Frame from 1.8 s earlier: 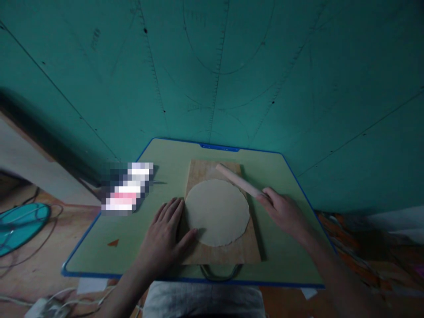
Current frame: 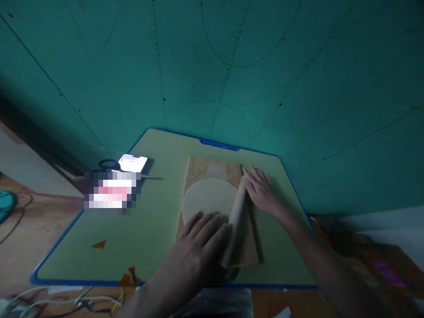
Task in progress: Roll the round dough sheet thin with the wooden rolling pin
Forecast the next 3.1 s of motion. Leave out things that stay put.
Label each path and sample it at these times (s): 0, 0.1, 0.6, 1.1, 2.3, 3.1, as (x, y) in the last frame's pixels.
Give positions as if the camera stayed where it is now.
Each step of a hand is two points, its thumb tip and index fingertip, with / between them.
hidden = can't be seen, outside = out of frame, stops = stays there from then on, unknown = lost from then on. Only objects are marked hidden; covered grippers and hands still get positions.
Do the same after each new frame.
wooden rolling pin: (237, 215) (237, 215) (221, 205) (230, 189) (228, 203) (231, 201)
left hand: (215, 250)/(231, 229) (219, 259)/(237, 235) (195, 214)/(210, 199) (233, 173)/(228, 162) (229, 185)/(230, 174) (230, 196)/(226, 181)
right hand: (245, 182)/(240, 171) (245, 182)/(240, 173) (245, 198)/(239, 192) (251, 186)/(245, 177) (234, 227)/(238, 201) (241, 221)/(244, 198)

